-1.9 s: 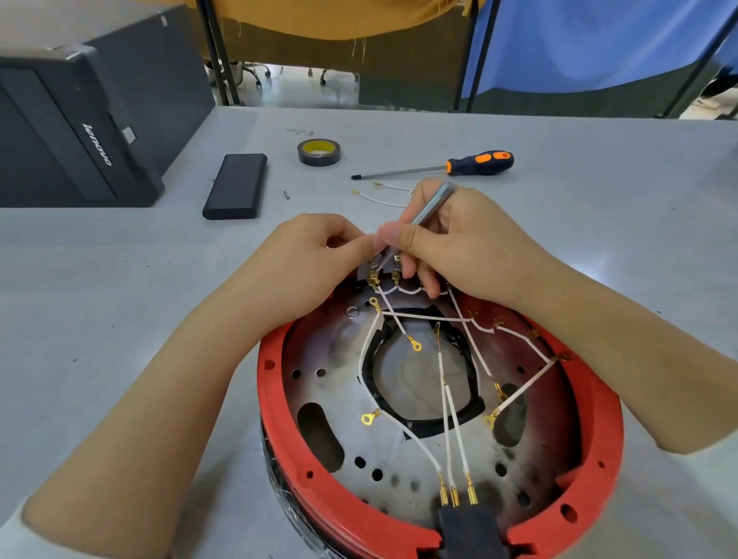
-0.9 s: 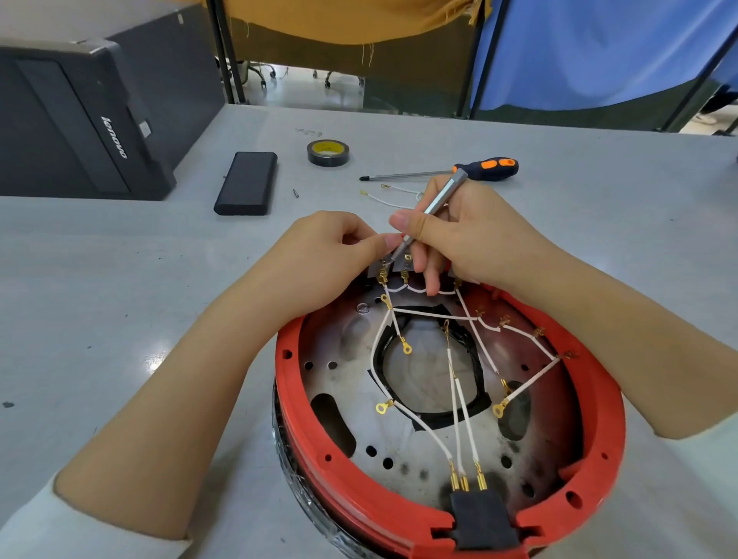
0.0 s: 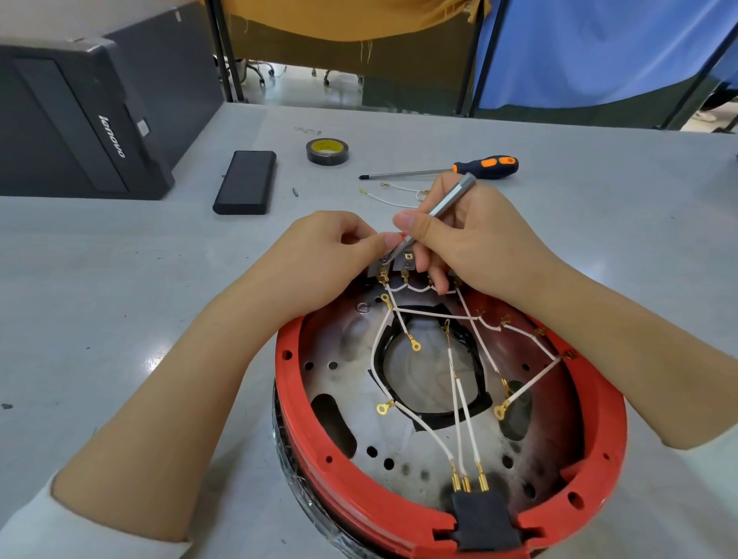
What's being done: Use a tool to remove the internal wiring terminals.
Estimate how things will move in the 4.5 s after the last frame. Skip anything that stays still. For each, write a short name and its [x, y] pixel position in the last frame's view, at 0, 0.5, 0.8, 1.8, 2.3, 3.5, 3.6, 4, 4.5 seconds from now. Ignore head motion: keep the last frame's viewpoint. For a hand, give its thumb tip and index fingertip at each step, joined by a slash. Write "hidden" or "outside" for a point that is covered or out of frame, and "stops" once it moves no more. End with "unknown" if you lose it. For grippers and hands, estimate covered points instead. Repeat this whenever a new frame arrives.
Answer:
silver metal screwdriver: [431, 216] [425, 210] [438, 210] [379, 226] [373, 212] [450, 248] [445, 261] [436, 270] [496, 191]
short white wire with ring terminal: [399, 313] [399, 313] [399, 313] [399, 314] [410, 310] [424, 293] hidden hidden hidden
left hand: [398, 227]/[381, 251] [397, 226]/[381, 253] [383, 216]/[365, 256] [371, 228]/[371, 269] [373, 216]/[374, 254] [377, 214]/[395, 253] [377, 214]/[394, 254] [381, 217]/[385, 257] [430, 254]/[431, 232]
right hand: [394, 208]/[420, 221] [389, 202]/[414, 223] [400, 198]/[425, 220] [348, 227]/[370, 229] [341, 204]/[364, 216] [425, 285]/[438, 276] [424, 300]/[435, 282] [418, 313]/[438, 296] [434, 233]/[479, 212]

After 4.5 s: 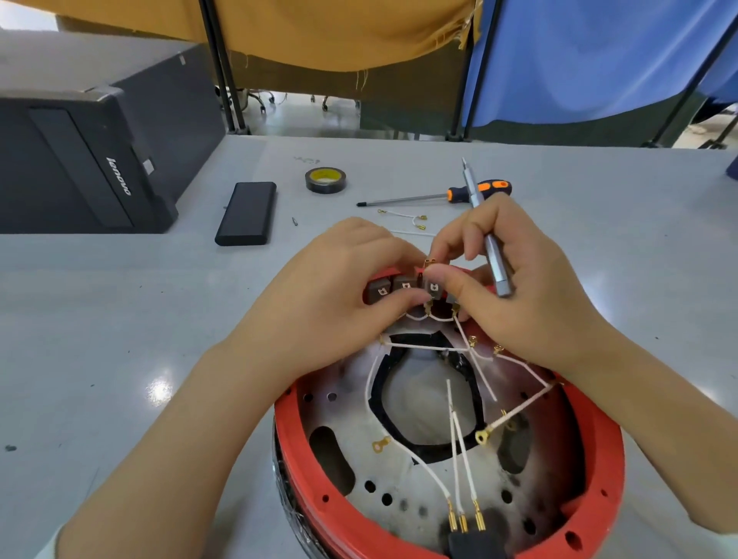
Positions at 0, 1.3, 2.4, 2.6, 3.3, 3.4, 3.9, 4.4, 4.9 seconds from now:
silver metal screwdriver: [484, 228] [467, 232] [477, 294] [462, 308] [478, 318] [480, 321] [488, 286] [467, 245] [486, 247]
round red-rimmed cooker base: [449, 426] [450, 425] [443, 412] [441, 412] [449, 419] [453, 431] [432, 412] [439, 396] [428, 394]
short white wire with ring terminal: hidden [438, 235] [423, 240] stops
white daisy-chain wire with four spade terminals: [454, 318] [454, 318] hidden hidden [448, 319] [446, 323] [425, 314] [415, 299] [415, 301]
left hand: [425, 286]/[425, 264] [384, 266]/[397, 243] [383, 263]/[401, 256] [383, 264]/[400, 257] [377, 271]/[393, 264] [375, 274]/[392, 269] [372, 264]/[372, 279] [363, 256]/[384, 239] [383, 251]/[390, 252]
right hand: [428, 267]/[468, 249] [444, 235]/[443, 240] [454, 344]/[443, 331] [448, 351]/[446, 345] [469, 366]/[463, 364] [471, 368]/[463, 369] [455, 318]/[444, 296] [443, 224]/[413, 247] [458, 221]/[478, 246]

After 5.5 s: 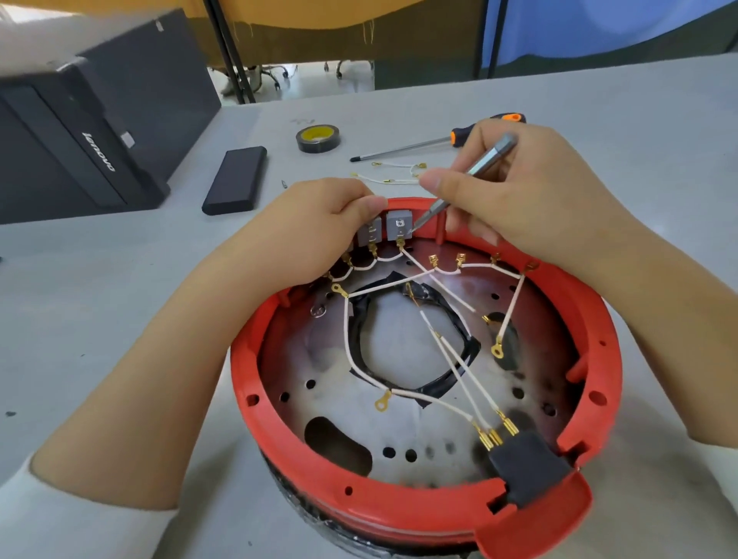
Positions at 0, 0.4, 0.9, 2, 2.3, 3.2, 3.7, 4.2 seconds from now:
silver metal screwdriver: [462, 184] [454, 193] [449, 193] [443, 184] stops
left hand: [382, 188]/[376, 224] [376, 192]/[389, 210] stops
right hand: [421, 169]/[456, 187] [410, 184]/[449, 196] [401, 194]/[441, 200] [395, 178]/[429, 207] [412, 160]/[435, 191] [408, 157]/[429, 198] [412, 155]/[422, 196] [412, 157]/[429, 190]

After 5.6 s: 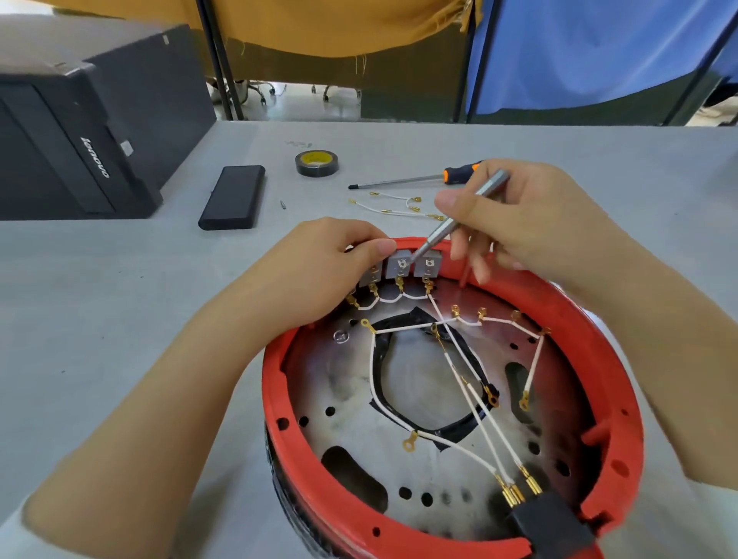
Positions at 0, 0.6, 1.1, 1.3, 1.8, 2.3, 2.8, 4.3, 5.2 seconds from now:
silver metal screwdriver: [458, 217] [447, 246] [453, 246] [455, 247] [453, 255] [445, 243] [453, 248] [451, 243] [450, 239]
right hand: [437, 193]/[465, 214] [419, 234]/[446, 247] [427, 230]/[454, 246] [430, 231]/[453, 248] [429, 242]/[456, 253] [411, 244]/[423, 255] [420, 238]/[445, 261] [418, 231]/[449, 257] [420, 227]/[446, 253]

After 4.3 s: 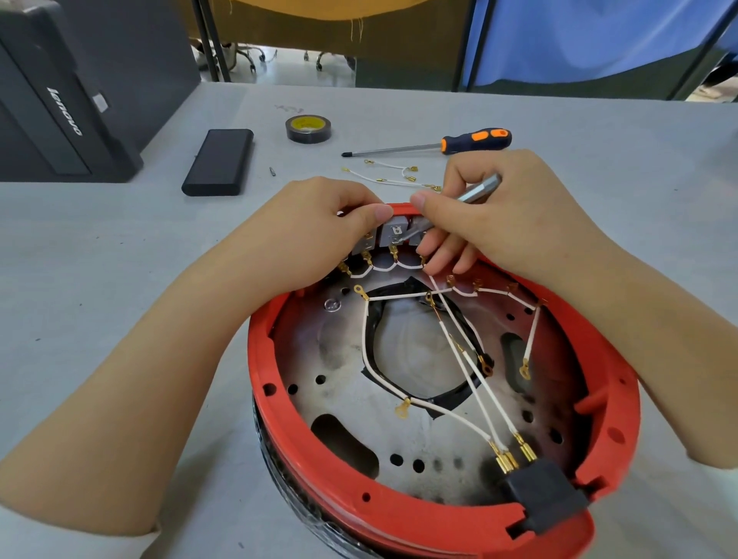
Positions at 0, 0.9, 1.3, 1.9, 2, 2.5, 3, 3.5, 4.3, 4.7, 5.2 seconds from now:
silver metal screwdriver: [449, 207] [447, 204] [444, 193] [443, 200] [441, 195] [438, 187] [439, 197] [438, 188] [467, 180] [454, 206] [436, 213]
round red-rimmed cooker base: [444, 370] [442, 371] [442, 371] [440, 373] [440, 372] [439, 372] [440, 372] [443, 371] [429, 368] [426, 359] [432, 371]
left hand: [388, 197]/[392, 220] [388, 198]/[393, 219] [389, 201]/[397, 219] [389, 200]/[393, 221] [388, 199]/[392, 220] [386, 200]/[392, 219] [387, 198]/[393, 217] [386, 198]/[393, 215] [379, 205]/[390, 203] [384, 209]/[394, 209] [389, 208]/[398, 206]
right hand: [414, 194]/[446, 222] [416, 191]/[443, 218] [408, 187]/[441, 206] [404, 189]/[428, 216] [399, 186]/[421, 226] [401, 181]/[420, 229] [402, 183]/[424, 213] [402, 176]/[423, 219] [445, 153]/[458, 195] [413, 183]/[448, 204] [394, 204]/[430, 217]

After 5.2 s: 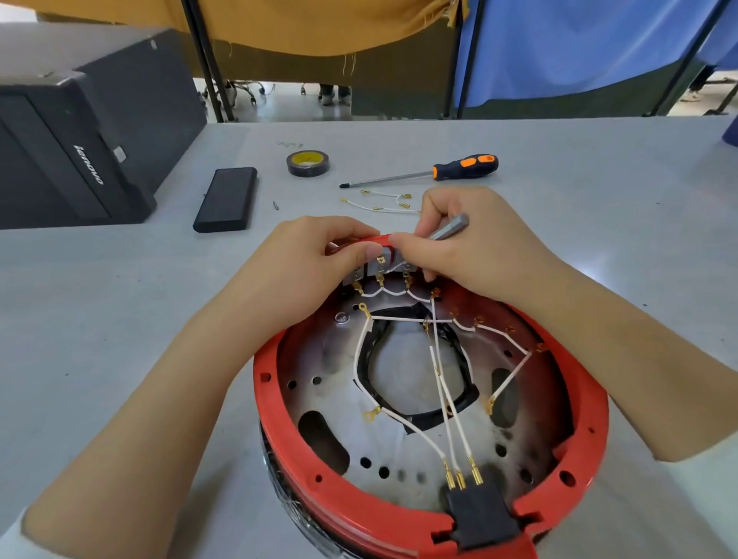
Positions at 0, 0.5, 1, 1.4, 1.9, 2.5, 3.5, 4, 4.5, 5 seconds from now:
silver metal screwdriver: [426, 243] [425, 239] [419, 231] [427, 233] [419, 231] [414, 226] [412, 225] [410, 219] [406, 223] [414, 223]
white daisy-chain wire with four spade terminals: [432, 300] [432, 300] [432, 300] [432, 300] [432, 300] [432, 300] [432, 300] [429, 305] [425, 324] [425, 326]
left hand: [383, 240]/[392, 238] [381, 241]/[388, 234] [381, 240]/[389, 238] [380, 240]/[386, 234] [380, 239]/[388, 236] [377, 238]/[386, 234] [377, 238]/[386, 234] [378, 239]/[385, 234] [378, 243]/[383, 238] [371, 233]/[373, 221]
right hand: [387, 237]/[421, 247] [393, 222]/[428, 240] [388, 223]/[418, 234] [395, 218]/[425, 233] [377, 219]/[411, 230] [393, 183]/[406, 229] [389, 185]/[406, 226] [390, 184]/[402, 219] [387, 188]/[406, 230] [394, 173]/[407, 225]

